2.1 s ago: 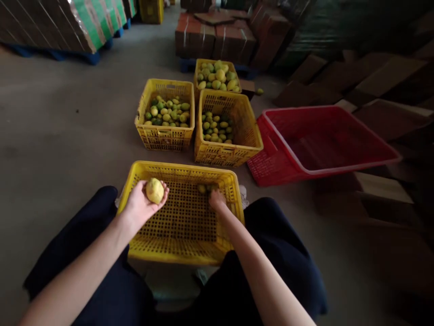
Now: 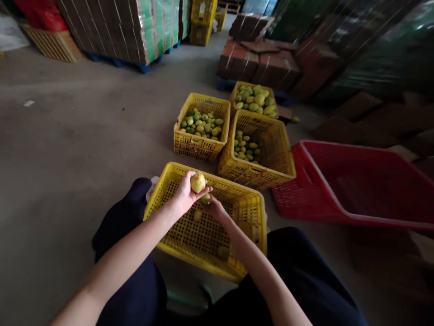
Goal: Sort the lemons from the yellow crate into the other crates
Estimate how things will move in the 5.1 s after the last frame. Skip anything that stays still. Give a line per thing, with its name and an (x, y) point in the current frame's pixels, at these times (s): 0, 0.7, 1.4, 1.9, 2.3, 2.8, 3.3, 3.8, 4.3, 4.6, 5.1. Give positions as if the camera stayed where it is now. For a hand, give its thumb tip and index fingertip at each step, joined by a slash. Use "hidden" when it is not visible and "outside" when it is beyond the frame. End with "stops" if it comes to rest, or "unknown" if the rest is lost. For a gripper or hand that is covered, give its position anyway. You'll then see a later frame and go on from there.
yellow-green lemon: (198, 183) (213, 179) (221, 195) (217, 195) (213, 195) (219, 202) (217, 201) (219, 203) (202, 193) (206, 199) (213, 207)
yellow-green lemon with brown blemishes: hidden (255, 192) (242, 198) (235, 197) (231, 206) (234, 207) (228, 203) (233, 207) (228, 210) (228, 206) (229, 214)
left hand: (195, 173)/(201, 176) (225, 189)/(213, 172) (230, 211)/(223, 186) (225, 198)/(219, 190) (216, 180)/(216, 198) (225, 194)/(219, 197) (224, 195)/(223, 196) (213, 191)/(218, 193) (201, 185)/(211, 189) (207, 185)/(213, 195) (214, 194)/(219, 201)

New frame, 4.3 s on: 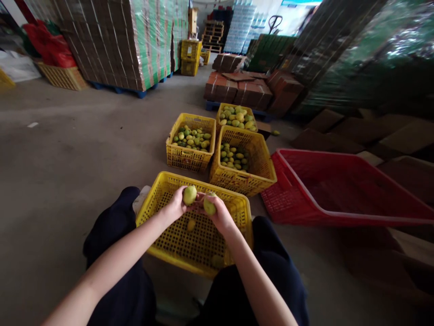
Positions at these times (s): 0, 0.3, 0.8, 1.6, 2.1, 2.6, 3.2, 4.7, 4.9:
yellow-green lemon: (190, 195) (192, 198) (197, 204) (188, 193) stops
left hand: (188, 187)/(197, 190) (193, 185)/(197, 193) (198, 192)/(202, 198) (186, 183)/(192, 186) (187, 186)/(194, 189) (189, 183)/(197, 187) (188, 185)/(191, 189) (189, 186)/(193, 190) (188, 187)/(196, 187)
right hand: (206, 195)/(205, 199) (214, 187)/(208, 196) (215, 193)/(207, 202) (208, 189)/(208, 196) (212, 191)/(209, 196) stops

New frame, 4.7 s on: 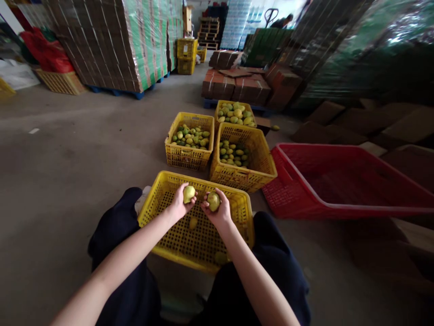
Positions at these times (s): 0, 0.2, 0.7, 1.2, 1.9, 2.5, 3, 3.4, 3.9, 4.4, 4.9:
yellow-green lemon: (189, 194) (190, 192) (192, 194) (192, 194) (190, 192) (188, 192) (189, 191) (192, 194) (195, 191) (197, 186) (197, 186)
yellow-green lemon with brown blemishes: (213, 201) (211, 199) (211, 200) (213, 201) (215, 201) (215, 201) (215, 200) (212, 199) (208, 192) (215, 188) (211, 189)
left hand: (188, 184)/(192, 188) (188, 185)/(195, 185) (191, 187)/(197, 186) (192, 187)/(195, 187) (189, 185)/(193, 187) (186, 184)/(194, 186) (187, 183)/(193, 186) (191, 186)/(199, 187) (193, 184)/(200, 186) (201, 196)/(195, 178) (201, 195)/(195, 180)
right hand: (213, 189)/(211, 192) (212, 187)/(211, 192) (212, 188)/(209, 191) (213, 189)/(209, 192) (215, 189)/(211, 192) (216, 189)/(213, 192) (216, 189)/(213, 192) (215, 189)/(210, 191) (208, 186)/(205, 192) (208, 194)/(217, 182) (205, 196)/(215, 184)

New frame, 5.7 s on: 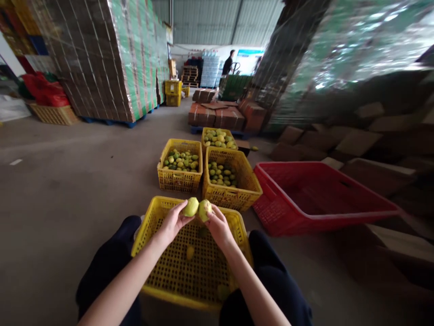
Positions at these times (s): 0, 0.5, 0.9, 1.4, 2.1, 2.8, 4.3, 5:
yellow-green lemon: (191, 207) (205, 204) (195, 203) (194, 210) (191, 206) (189, 208) (188, 201) (187, 202)
yellow-green lemon with brown blemishes: (205, 210) (219, 208) (208, 206) (204, 210) (202, 208) stops
left hand: (188, 202)/(192, 200) (204, 197)/(207, 199) (194, 197)/(198, 201) (191, 203)/(194, 206) (188, 201)/(189, 205) (192, 205)/(192, 206) (188, 200)/(187, 201) (188, 201)/(189, 200)
right hand: (209, 212)/(206, 205) (225, 211)/(221, 204) (211, 209)/(208, 201) (204, 208)/(200, 206) (204, 209)/(202, 207) (200, 212)/(198, 208) (206, 209)/(205, 205) (202, 210)/(201, 202)

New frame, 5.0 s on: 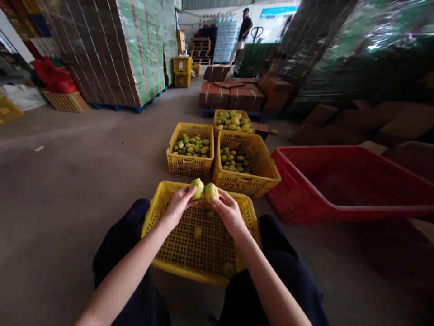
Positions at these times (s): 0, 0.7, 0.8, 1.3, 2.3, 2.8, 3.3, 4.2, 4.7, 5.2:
yellow-green lemon: (197, 188) (189, 205) (192, 205) (200, 208) (207, 202) (210, 205) (212, 207) (217, 206) stops
yellow-green lemon with brown blemishes: (211, 193) (210, 197) (207, 199) (201, 196) (193, 200) (193, 198) (190, 197) (193, 198) stops
left hand: (198, 187)/(199, 186) (187, 194)/(193, 188) (191, 194)/(197, 187) (191, 187)/(200, 189) (187, 179)/(192, 191) (189, 185)/(190, 191) (185, 186)/(186, 188) (189, 188)/(192, 191) (195, 189)/(201, 192) (193, 191)/(199, 194)
right hand: (213, 197)/(212, 188) (204, 200)/(209, 190) (200, 203)/(209, 189) (192, 213)/(199, 198) (199, 209)/(205, 192) unknown

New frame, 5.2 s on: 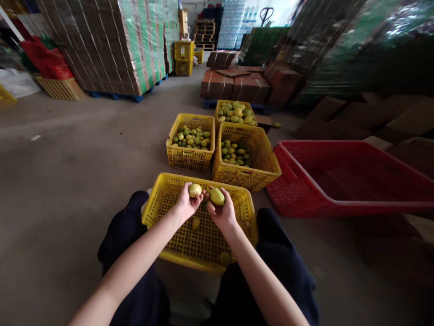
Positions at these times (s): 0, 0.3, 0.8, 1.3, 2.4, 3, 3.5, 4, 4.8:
yellow-green lemon: (216, 197) (216, 197) (218, 202) (226, 192) (238, 217) (236, 212) (240, 209) stops
yellow-green lemon with brown blemishes: (195, 190) (195, 191) (193, 191) (195, 188) (212, 208) (211, 203) (200, 191) (198, 194) (201, 195)
left hand: (193, 183)/(199, 186) (193, 183)/(200, 184) (193, 178)/(196, 180) (192, 175)/(199, 174) (212, 195)/(221, 188) (209, 191)/(218, 184) (198, 183)/(205, 176) (196, 184)/(201, 180) (198, 186)/(206, 178)
right hand: (219, 187)/(212, 188) (217, 187)/(210, 189) (220, 184)/(214, 193) (229, 180)/(226, 178) (246, 206)/(241, 199) (244, 203)/(242, 199) (248, 201)/(243, 194) (249, 205)/(245, 198) (244, 204)/(240, 197)

